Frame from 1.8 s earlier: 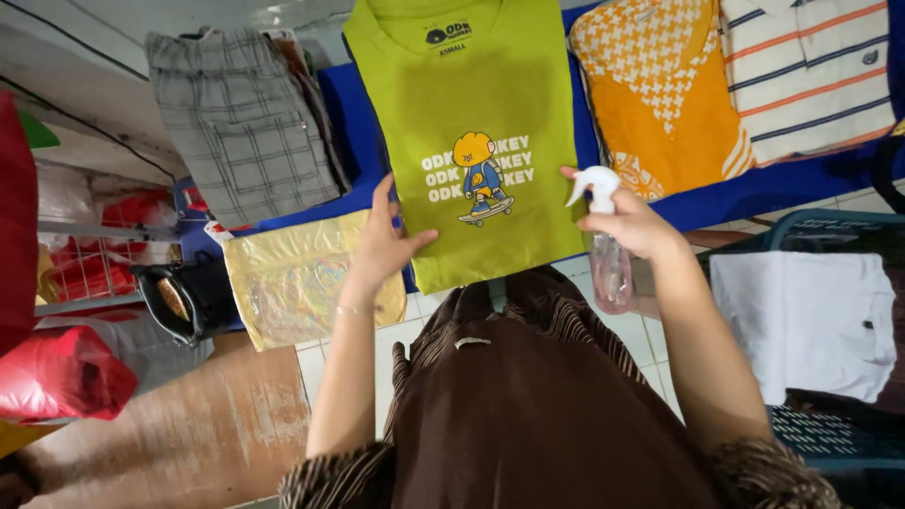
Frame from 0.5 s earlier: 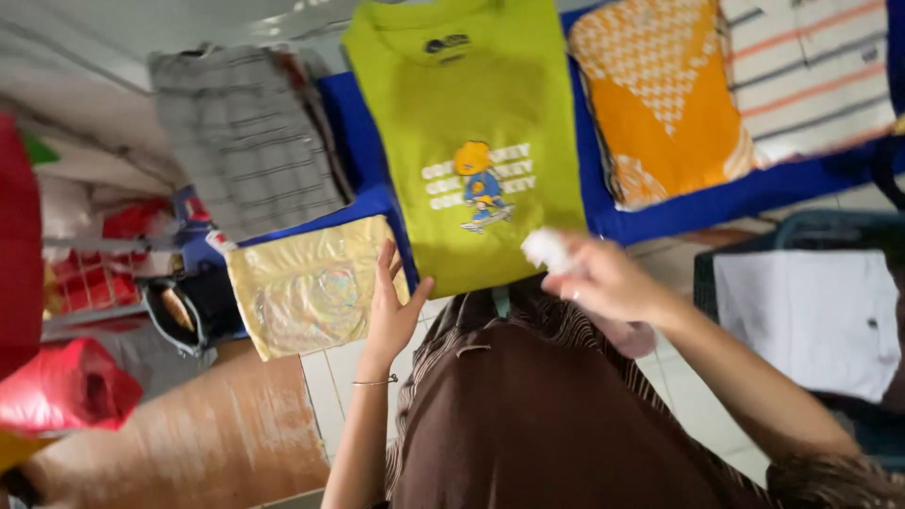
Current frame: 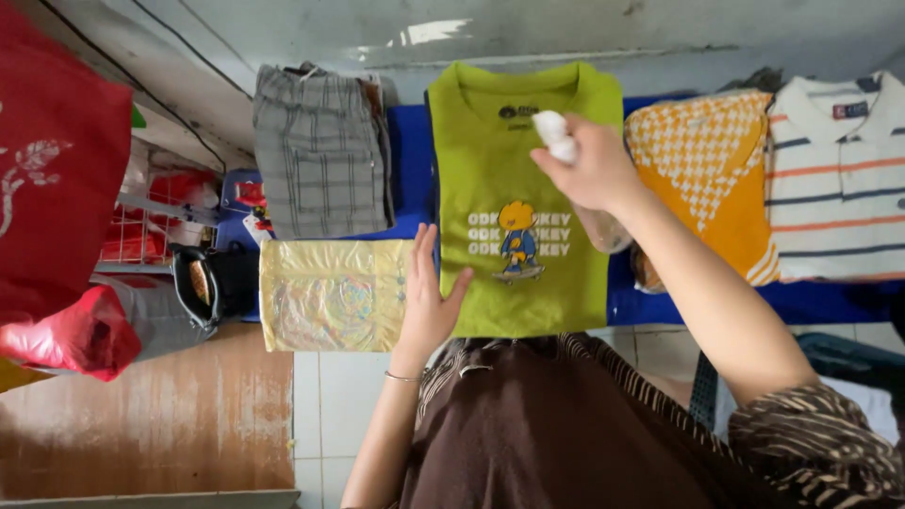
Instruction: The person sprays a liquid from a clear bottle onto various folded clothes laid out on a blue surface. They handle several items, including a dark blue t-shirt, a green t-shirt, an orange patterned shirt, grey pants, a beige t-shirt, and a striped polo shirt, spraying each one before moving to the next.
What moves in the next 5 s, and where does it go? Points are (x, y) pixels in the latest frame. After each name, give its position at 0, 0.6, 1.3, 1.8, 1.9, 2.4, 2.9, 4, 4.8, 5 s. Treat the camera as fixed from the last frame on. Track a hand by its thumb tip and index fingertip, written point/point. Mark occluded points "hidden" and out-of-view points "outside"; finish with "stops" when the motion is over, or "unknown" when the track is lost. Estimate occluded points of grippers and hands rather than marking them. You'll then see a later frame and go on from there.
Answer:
clear spray bottle with white trigger: (584, 191) (638, 276) (624, 251) (603, 249) (578, 289) (548, 229) (516, 249) (668, 319) (715, 334) (759, 333)
lime green cartoon t-shirt: (523, 201) (523, 201) (496, 205) (473, 221) (476, 213) (494, 200) (502, 197) (480, 199) stops
orange and white patterned shirt: (703, 184) (703, 184) (703, 184) (703, 184) (703, 184) (703, 184) (703, 184) (681, 173) (734, 188) (898, 217)
left hand: (468, 274)/(431, 228) (594, 100)/(593, 53) (502, 167)/(500, 153) (431, 90)/(405, 48) (399, 101)/(358, 72) (425, 99)/(406, 94) (581, 137)/(553, 125) (613, 241)/(601, 261) (704, 179)/(708, 171) (821, 250)/outside
right hand: (535, 162)/(545, 147) (585, 262)/(591, 253) (580, 246)/(570, 215) (567, 247)/(564, 232) (545, 293)/(545, 277) (510, 224)/(517, 194) (474, 250)/(479, 215) (682, 278)/(669, 263) (728, 309)/(725, 286) (818, 303)/(811, 261)

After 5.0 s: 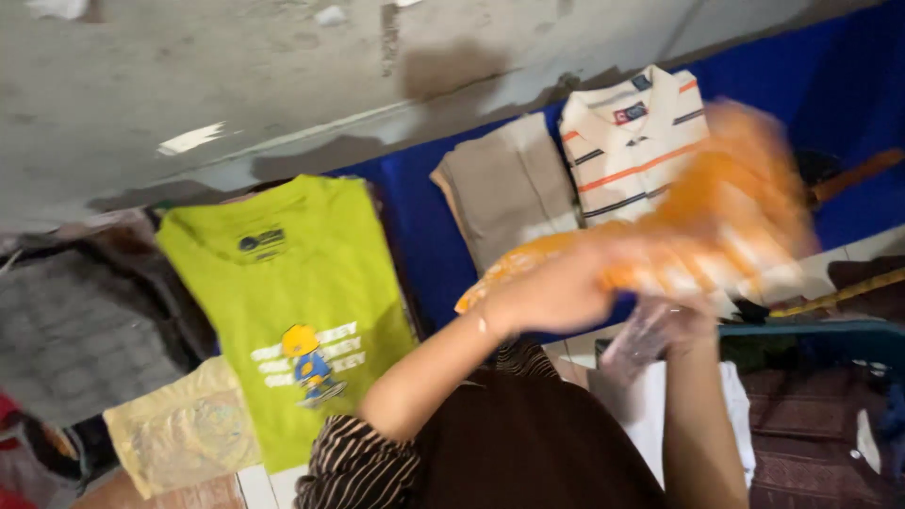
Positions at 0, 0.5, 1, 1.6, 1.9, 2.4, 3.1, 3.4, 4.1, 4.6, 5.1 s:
clear spray bottle with white trigger: (643, 335) (538, 326) (421, 317) (455, 403) (453, 393) (465, 368) (330, 390) (364, 279) (430, 459) (313, 368) (364, 360)
orange and white patterned shirt: (679, 233) outside (247, 358) (212, 390) (212, 395) (186, 423) (186, 423) (186, 423) (185, 386) (45, 443) (104, 416)
left hand: (617, 285)/(676, 246) outside (213, 292)/(240, 272) (255, 456)/(258, 372) (262, 450)/(265, 363) (271, 388)/(189, 360) (196, 322)/(198, 285) (226, 282)/(188, 249) (272, 221)/(268, 211) (42, 447)/(19, 426) (189, 237)/(153, 194)
right hand: (685, 293)/(673, 250) (598, 358)/(561, 289) (403, 297)/(372, 257) (438, 391)/(417, 358) (431, 378)/(409, 340) (437, 342)/(433, 316) (271, 396)/(269, 351) (308, 251)/(318, 238) (399, 438)/(399, 400) (263, 353)/(260, 326) (332, 334)/(340, 322)

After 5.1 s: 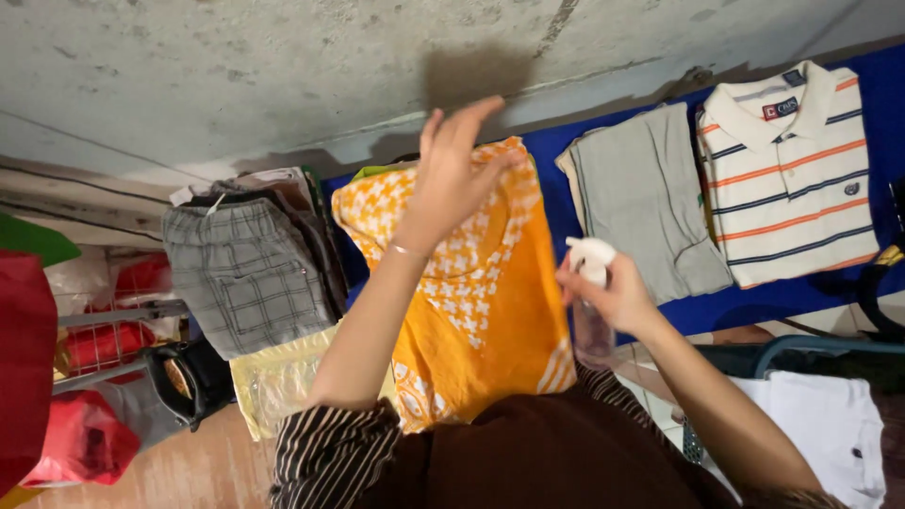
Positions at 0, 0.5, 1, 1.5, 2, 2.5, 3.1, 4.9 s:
clear spray bottle with white trigger: (591, 307) (591, 290) (551, 298) (483, 324) (607, 379) (669, 370) (739, 372) (602, 364)
orange and white patterned shirt: (464, 290) (491, 277) (489, 282) (486, 282) (423, 372) stops
light grey folded pants: (648, 205) (648, 205) (648, 205) (648, 205) (648, 205) (648, 205) (675, 234) (491, 297)
left hand: (515, 155)/(499, 112) (395, 198)/(380, 182) (445, 193)/(435, 142) (562, 204)/(551, 180) (425, 177)/(397, 137) (630, 180)/(621, 157) (642, 201)/(656, 191) (500, 188)/(462, 163)
right hand: (563, 279)/(565, 270) (541, 290)/(541, 258) (505, 307)/(517, 256) (443, 325)/(455, 265) (572, 398)/(565, 359) (665, 323)/(676, 313) (725, 344)/(736, 332) (579, 345)/(562, 308)

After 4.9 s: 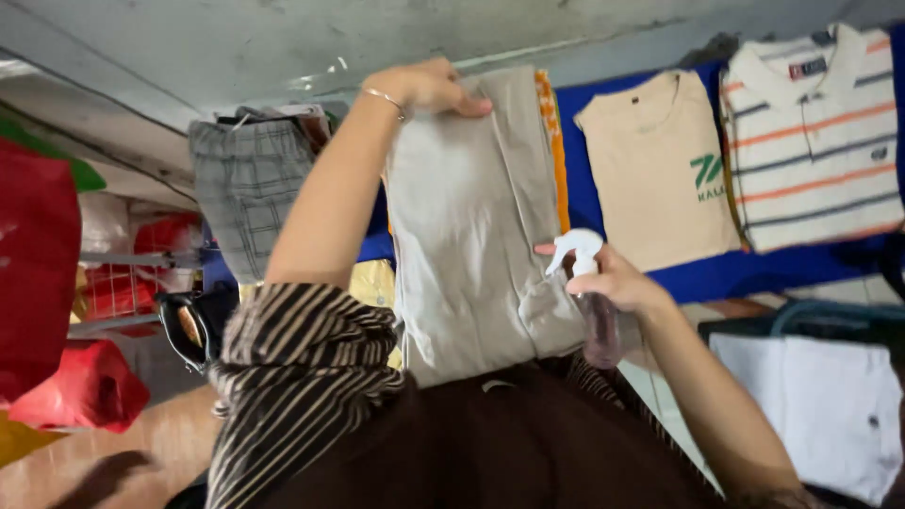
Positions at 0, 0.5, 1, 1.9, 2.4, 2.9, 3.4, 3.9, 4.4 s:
clear spray bottle with white trigger: (594, 304) (596, 287) (607, 296) (569, 138) (571, 124) (573, 110) (575, 97) (538, 128) (518, 185)
light grey folded pants: (478, 233) (473, 201) (480, 222) (494, 265) (523, 264) (516, 239) (510, 217) (495, 228) (455, 251)
left hand: (486, 108)/(449, 85) (500, 63)/(476, 57) unknown
right hand: (569, 283)/(554, 245) (574, 272)/(546, 230) (579, 295)/(554, 245) (546, 73)/(521, 90) unknown

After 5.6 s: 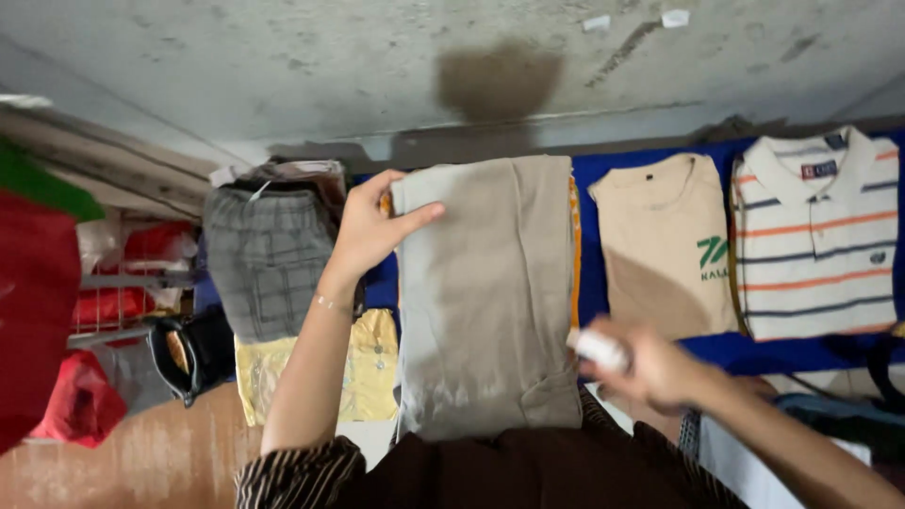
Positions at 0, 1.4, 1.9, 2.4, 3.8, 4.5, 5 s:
clear spray bottle with white trigger: (622, 365) (617, 310) (613, 369) (624, 311) (631, 307) (685, 240) (818, 228)
light grey folded pants: (485, 297) (485, 297) (485, 297) (477, 303) (482, 277) stops
beige t-shirt with green logo: (665, 247) (665, 247) (665, 247) (665, 247) (665, 247) (653, 241) (764, 149)
left hand: (440, 214)/(426, 190) (422, 190)/(426, 180) (535, 219)/(548, 127) (462, 224)/(496, 210) (615, 101)/(600, 72) (640, 221)/(604, 222) (734, 178)/(723, 173)
right hand: (592, 373)/(585, 342) (591, 287)/(589, 262) (575, 365)/(580, 339) (640, 278)/(629, 238) (598, 269)/(606, 243) (674, 208)/(712, 182) (810, 210)/(811, 169)

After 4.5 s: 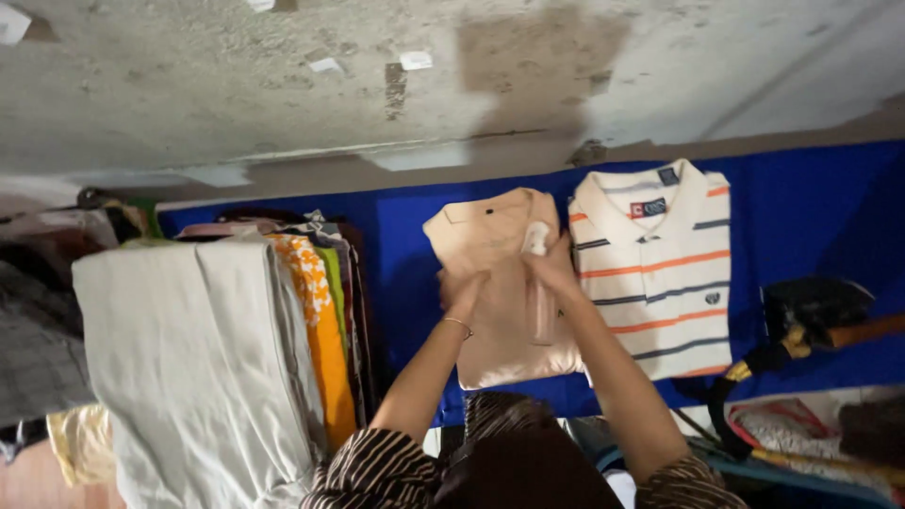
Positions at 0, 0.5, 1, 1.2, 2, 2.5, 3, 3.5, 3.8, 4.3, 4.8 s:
clear spray bottle with white trigger: (539, 287) (606, 306) outside (404, 350) outside (374, 508) outside (230, 413) (317, 384) (326, 477) (386, 503)
beige t-shirt with green logo: (506, 287) (534, 224) (214, 464) (238, 373) (197, 405) (207, 416) (175, 433) (142, 422) (142, 422) (142, 422) (112, 412)
left hand: (484, 269)/(454, 267) (474, 268)/(477, 255) (68, 473)/(131, 423) (106, 327)/(161, 305) (145, 500)/(147, 411) (151, 489)/(167, 381) outside/(126, 413) (158, 491)/(147, 420) (104, 442)/(74, 393) (275, 244)/(252, 214) (95, 312)/(90, 291)
right hand: (526, 253)/(567, 224) (596, 287)/(603, 239) (415, 495)/(414, 375) (384, 311)/(385, 274) (349, 497)/(332, 456) (356, 483)/(338, 441) outside/(332, 489) (157, 391)/(180, 360) (262, 349)/(282, 330) (283, 460)/(295, 431) (337, 486)/(353, 460)

